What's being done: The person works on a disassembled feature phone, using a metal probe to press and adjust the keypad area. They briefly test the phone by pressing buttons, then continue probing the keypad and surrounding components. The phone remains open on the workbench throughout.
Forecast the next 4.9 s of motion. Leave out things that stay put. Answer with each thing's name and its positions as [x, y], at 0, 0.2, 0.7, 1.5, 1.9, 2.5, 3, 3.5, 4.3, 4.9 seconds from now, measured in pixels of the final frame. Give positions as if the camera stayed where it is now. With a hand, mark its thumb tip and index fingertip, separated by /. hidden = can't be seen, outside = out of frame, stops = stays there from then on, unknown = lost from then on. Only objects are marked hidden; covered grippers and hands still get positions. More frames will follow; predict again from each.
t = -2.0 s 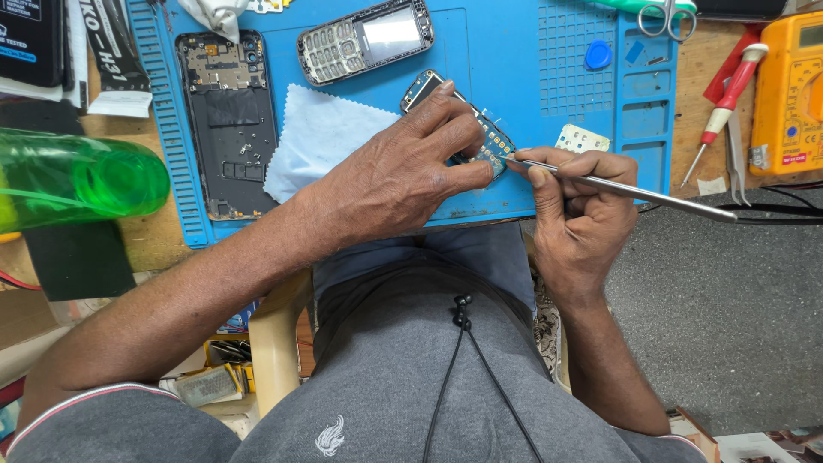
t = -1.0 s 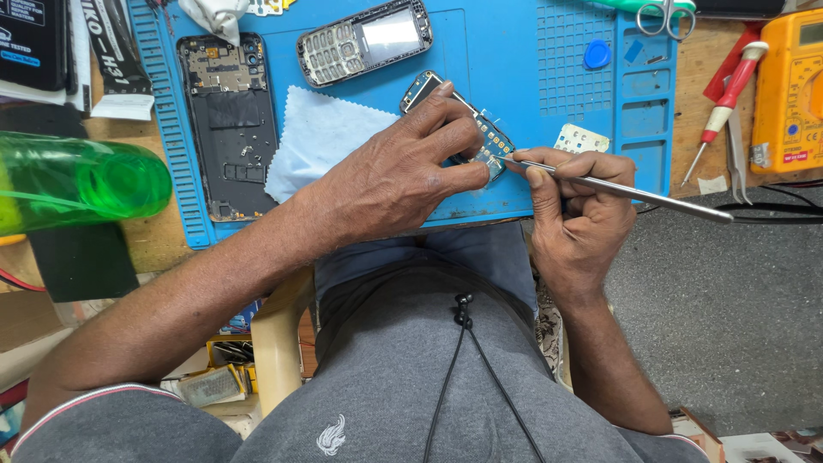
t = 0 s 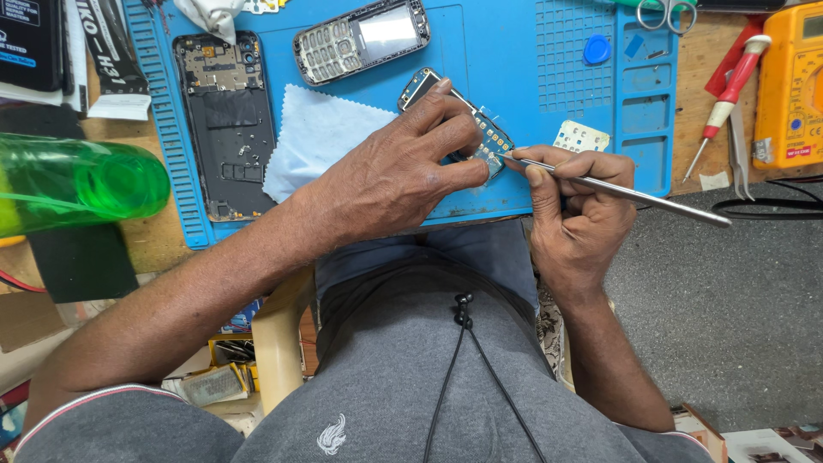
long metal tweezers: [616, 190] [617, 190] [617, 190] [621, 186] [622, 205] [608, 212] [610, 204] [613, 201] [631, 175] [635, 134]
right hand: [533, 166]/[563, 165] [533, 166]/[564, 171] [531, 166]/[564, 166] [537, 164]/[571, 166] [541, 181]/[580, 177] [532, 187]/[570, 183] [535, 181]/[570, 177] [537, 178]/[570, 174] [547, 163]/[579, 163] [555, 143]/[587, 125]

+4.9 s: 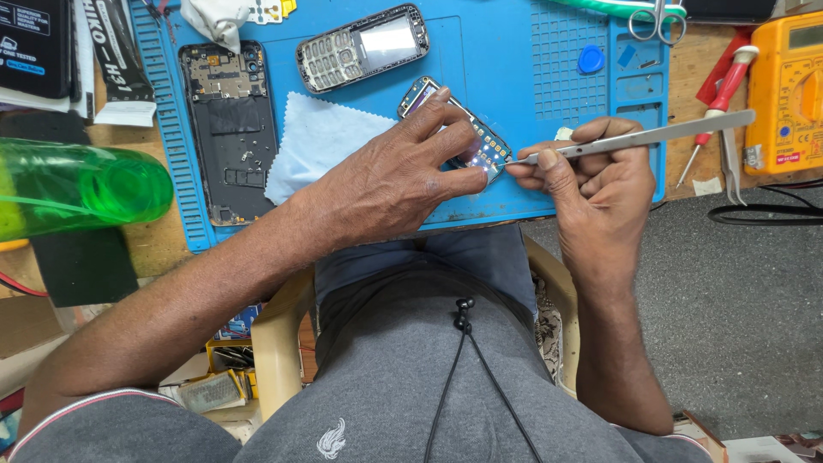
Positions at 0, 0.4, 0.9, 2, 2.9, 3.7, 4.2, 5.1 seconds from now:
long metal tweezers: [626, 140] [627, 137] [633, 165] [630, 175] [626, 175] stops
right hand: [549, 149]/[579, 132] [551, 147]/[584, 126] [553, 157]/[583, 158] [550, 165]/[578, 167] [545, 167]/[576, 168] [545, 167]/[576, 164] [540, 167]/[572, 160] [541, 167]/[572, 167]

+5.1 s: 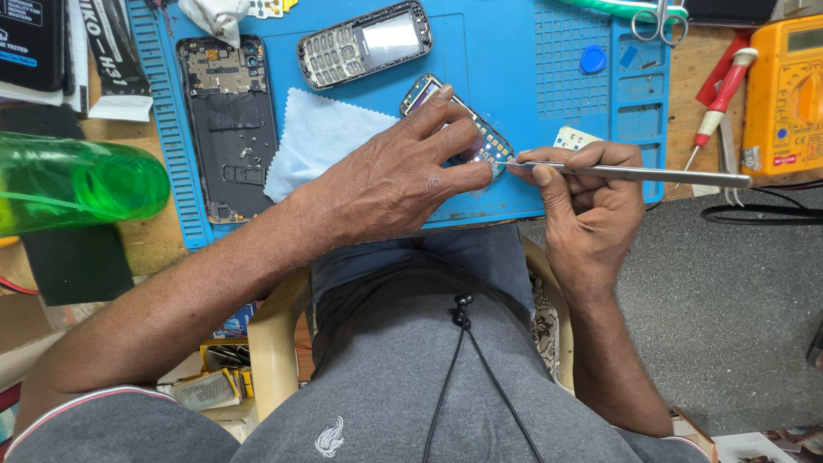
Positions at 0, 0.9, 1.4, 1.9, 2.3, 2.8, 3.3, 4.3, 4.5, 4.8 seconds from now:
long metal tweezers: [624, 172] [626, 175] [628, 176] [612, 191] [612, 189] [613, 185] [613, 185] [619, 183] [623, 174] [622, 169]

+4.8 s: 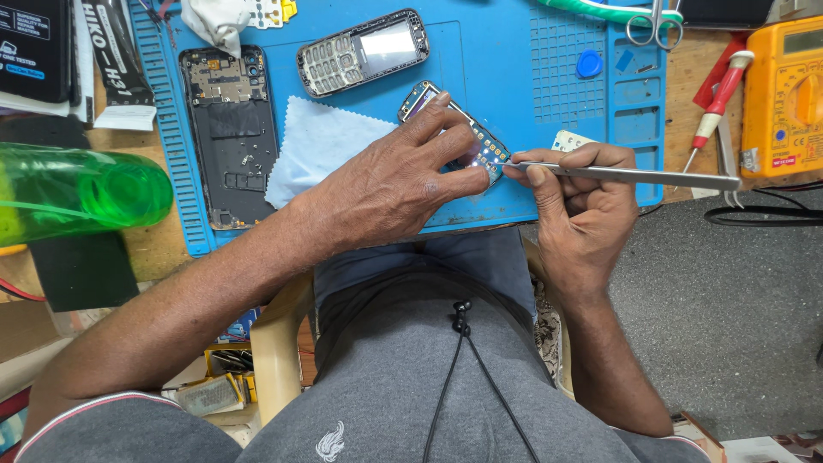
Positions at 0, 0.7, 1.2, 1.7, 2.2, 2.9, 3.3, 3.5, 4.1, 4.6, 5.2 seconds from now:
long metal tweezers: [619, 174] [621, 162] [622, 160] [617, 140] [622, 177] [619, 174] stops
right hand: [536, 165]/[569, 157] [538, 159]/[571, 150] [541, 158]/[573, 148] [540, 151]/[580, 132] [537, 166]/[576, 166] [535, 166]/[572, 162] stops

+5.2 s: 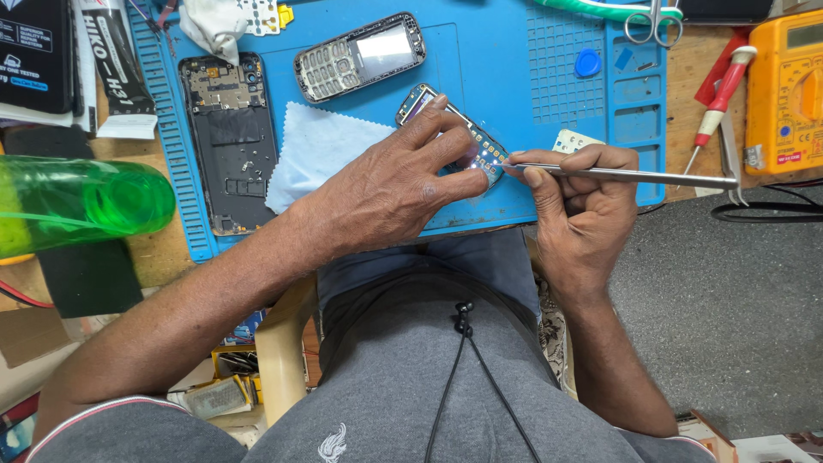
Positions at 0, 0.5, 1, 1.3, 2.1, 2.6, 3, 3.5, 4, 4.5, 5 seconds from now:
long metal tweezers: [617, 174] [617, 174] [630, 178] [624, 186] [671, 208] [512, 236] [487, 222] [488, 222] [598, 177] [567, 127] [559, 124]
feature phone circuit board with screen: [453, 138] [454, 138] [454, 136] [455, 135] [455, 138] [457, 142] [457, 145] [456, 145] [452, 157] stops
left hand: [448, 192]/[477, 185] [448, 192]/[479, 185] [453, 190]/[479, 183] [452, 191]/[479, 183] [458, 180]/[488, 169] [477, 167]/[501, 148] [472, 163]/[501, 144] [474, 181]/[505, 148] [471, 185]/[503, 151] [475, 179]/[495, 129] [465, 226]/[489, 177]
right hand: [533, 167]/[569, 166] [532, 167]/[569, 165] [544, 167]/[583, 169] [540, 173]/[579, 174] [577, 192]/[616, 188] [499, 245]/[497, 200] [484, 234]/[481, 172] [485, 240]/[483, 168] [544, 186]/[548, 170] [528, 150]/[541, 153] [524, 147]/[536, 149]

